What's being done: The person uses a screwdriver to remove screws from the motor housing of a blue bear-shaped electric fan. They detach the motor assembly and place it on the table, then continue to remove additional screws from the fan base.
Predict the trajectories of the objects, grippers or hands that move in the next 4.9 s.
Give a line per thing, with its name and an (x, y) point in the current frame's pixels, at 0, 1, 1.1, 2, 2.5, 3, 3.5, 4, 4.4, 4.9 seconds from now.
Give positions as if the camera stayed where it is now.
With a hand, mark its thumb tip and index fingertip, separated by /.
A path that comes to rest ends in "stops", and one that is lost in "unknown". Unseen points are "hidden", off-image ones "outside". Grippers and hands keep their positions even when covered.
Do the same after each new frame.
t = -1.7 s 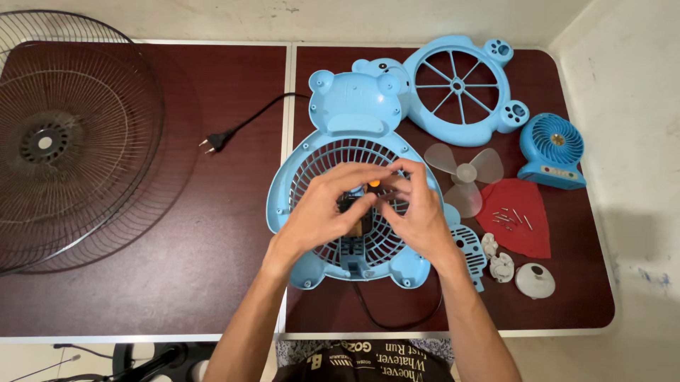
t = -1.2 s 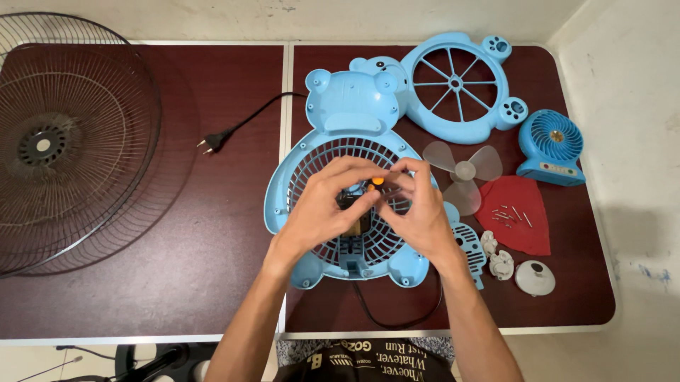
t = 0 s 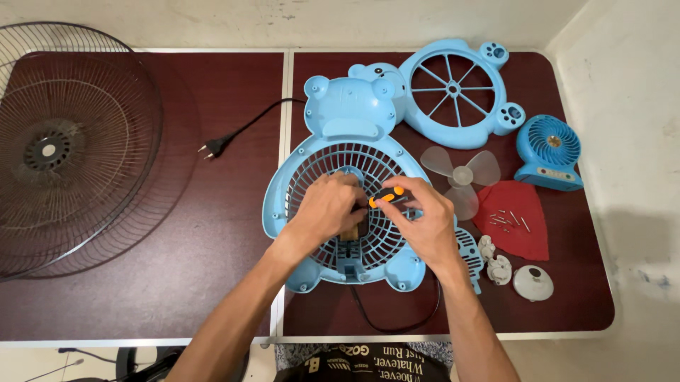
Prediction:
black and orange screwdriver: (386, 197) (411, 189) (412, 190) (413, 191) (433, 185) (453, 205) (489, 223) (555, 234) (551, 242) (570, 241)
long metal screw: hidden hidden hidden hidden hidden (413, 194) (456, 213) (520, 226) (519, 235) (516, 240)
left hand: (363, 214)/(361, 204) (355, 214)/(361, 203) (356, 219)/(362, 205) (357, 209)/(358, 199) (365, 193)/(370, 191) (408, 198)/(417, 189) (464, 217)/(459, 196) (502, 222)/(507, 210) (507, 219)/(515, 213) (487, 224)/(495, 216)
right hand: (379, 203)/(388, 181) (409, 191)/(423, 170) (410, 190)/(423, 171) (409, 191)/(423, 171) (438, 180)/(448, 155) (429, 203)/(427, 186) (465, 219)/(466, 209) (535, 228)/(537, 220) (536, 239)/(541, 231) (549, 234)/(556, 225)

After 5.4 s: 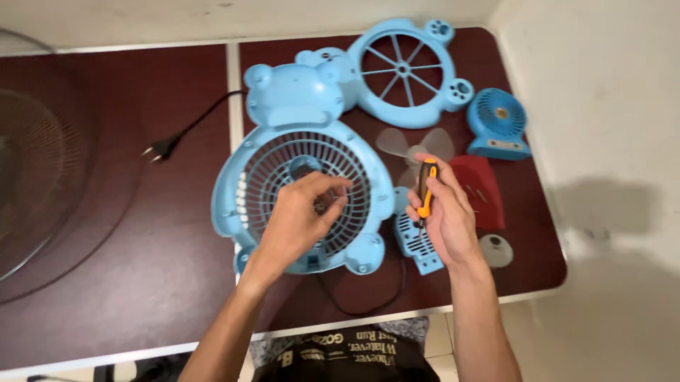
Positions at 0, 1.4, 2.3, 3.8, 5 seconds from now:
black and orange screwdriver: (426, 191) (290, 185) (288, 191) (287, 194) (282, 194)
left hand: (344, 202)/(349, 184) (277, 209)/(282, 203) (276, 202)/(282, 194) (280, 203)/(282, 183) (287, 204)/(273, 194)
right hand: (433, 181)/(419, 159) (288, 189)/(288, 169) (281, 202)/(283, 178) (282, 202)/(281, 180) (273, 199)/(277, 182)

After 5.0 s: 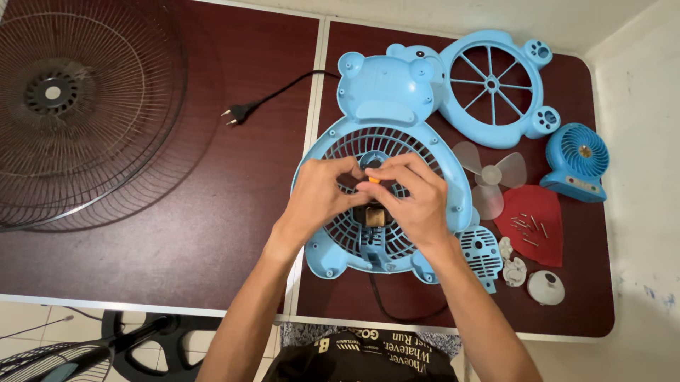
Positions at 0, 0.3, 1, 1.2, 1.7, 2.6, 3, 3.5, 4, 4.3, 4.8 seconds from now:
left hand: (371, 193)/(358, 180) (369, 188)/(374, 162) (373, 190)/(360, 167) (373, 191)/(369, 160) (371, 189)/(365, 172) (372, 193)/(361, 169) (370, 195)/(364, 172) stops

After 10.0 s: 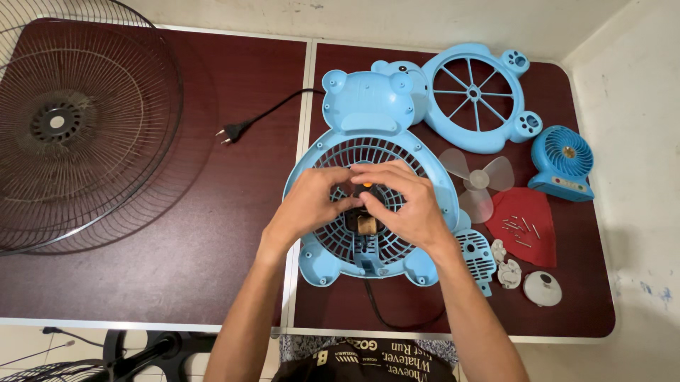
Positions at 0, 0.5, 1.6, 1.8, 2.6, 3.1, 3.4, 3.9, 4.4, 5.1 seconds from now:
black and orange screwdriver: (365, 187) (363, 187) (365, 189) (363, 189) (358, 190) (363, 188) (377, 181) (401, 187) (408, 203) (411, 202)
left hand: (362, 203)/(360, 184) (359, 198)/(364, 179) (364, 207)/(360, 185) (355, 195)/(365, 176) (362, 206)/(352, 186) (355, 206)/(355, 184) (341, 206)/(349, 186) (336, 202)/(331, 203) (334, 208)/(336, 212) (353, 202)/(348, 204)
right hand: (365, 197)/(359, 181) (368, 195)/(363, 178) (360, 195)/(362, 177) (370, 192)/(363, 173) (361, 197)/(356, 178) (363, 192)/(361, 174) (381, 184)/(383, 164) (406, 188)/(415, 173) (415, 207)/(427, 199) (415, 206)/(430, 198)

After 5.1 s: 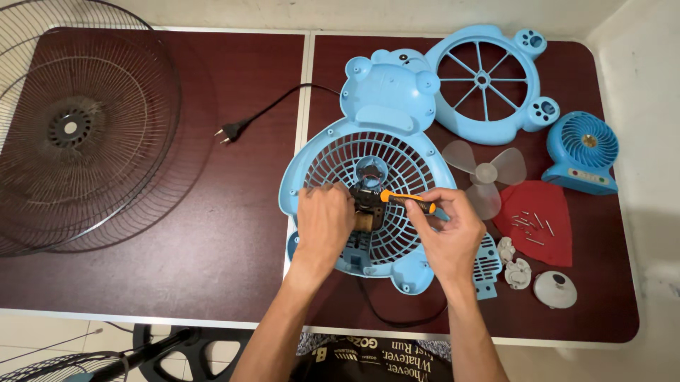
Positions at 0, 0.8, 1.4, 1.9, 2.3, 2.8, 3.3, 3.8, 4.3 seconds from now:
black and orange screwdriver: (406, 201) (409, 198) (426, 196) (405, 188) (376, 181) (379, 182) (381, 182) (384, 179) (389, 179)
left hand: (349, 200)/(345, 202) (345, 195)/(341, 196) (327, 197)/(332, 194) (320, 185)/(323, 179) (326, 193)/(326, 195) (326, 194)/(330, 193) stops
right hand: (410, 205)/(425, 196) (413, 202)/(427, 191) (438, 184)/(434, 176) (380, 188)/(379, 178) (357, 207)/(358, 194) (362, 204)/(360, 195) (364, 204)/(362, 196) (364, 198)/(361, 191) (370, 196)/(365, 187)

